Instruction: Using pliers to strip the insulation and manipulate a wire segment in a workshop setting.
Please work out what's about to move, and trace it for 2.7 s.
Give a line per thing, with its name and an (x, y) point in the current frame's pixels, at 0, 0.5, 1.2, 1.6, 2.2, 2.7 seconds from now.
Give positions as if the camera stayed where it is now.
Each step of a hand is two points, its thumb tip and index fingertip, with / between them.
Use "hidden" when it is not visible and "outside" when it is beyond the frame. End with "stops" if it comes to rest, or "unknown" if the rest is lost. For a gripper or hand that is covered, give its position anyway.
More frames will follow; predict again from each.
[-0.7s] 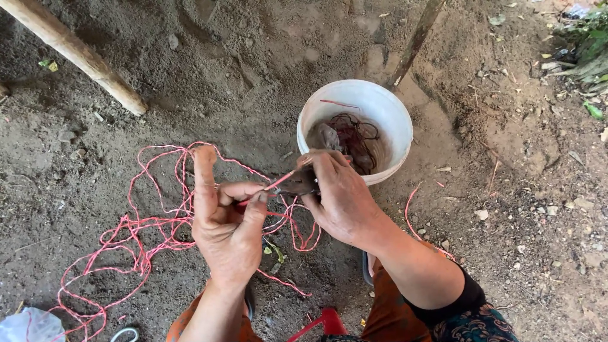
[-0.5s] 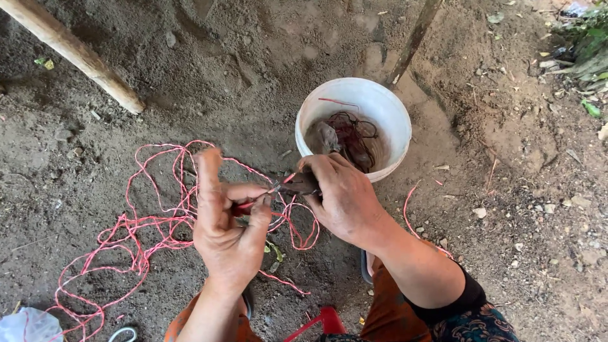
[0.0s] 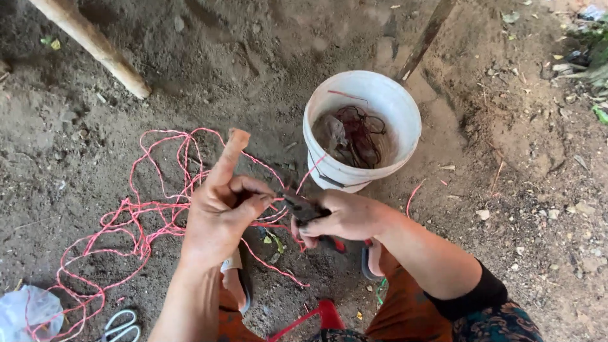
dark metal pliers with red handles: (310, 215) (312, 186) (309, 186) (303, 184) (300, 182) (308, 180)
red insulated wire: (276, 199) (294, 189) (300, 187) (296, 182) stops
left hand: (267, 201)/(240, 134) (287, 194)/(256, 138) (294, 194)/(267, 136) (291, 186)/(268, 138) (293, 179)/(268, 135) (292, 183)/(278, 139)
right hand: (301, 231)/(298, 236) (309, 202)/(309, 168) (320, 186)/(318, 163) (317, 189)/(314, 176) (317, 181)/(309, 162) (314, 190)/(304, 152)

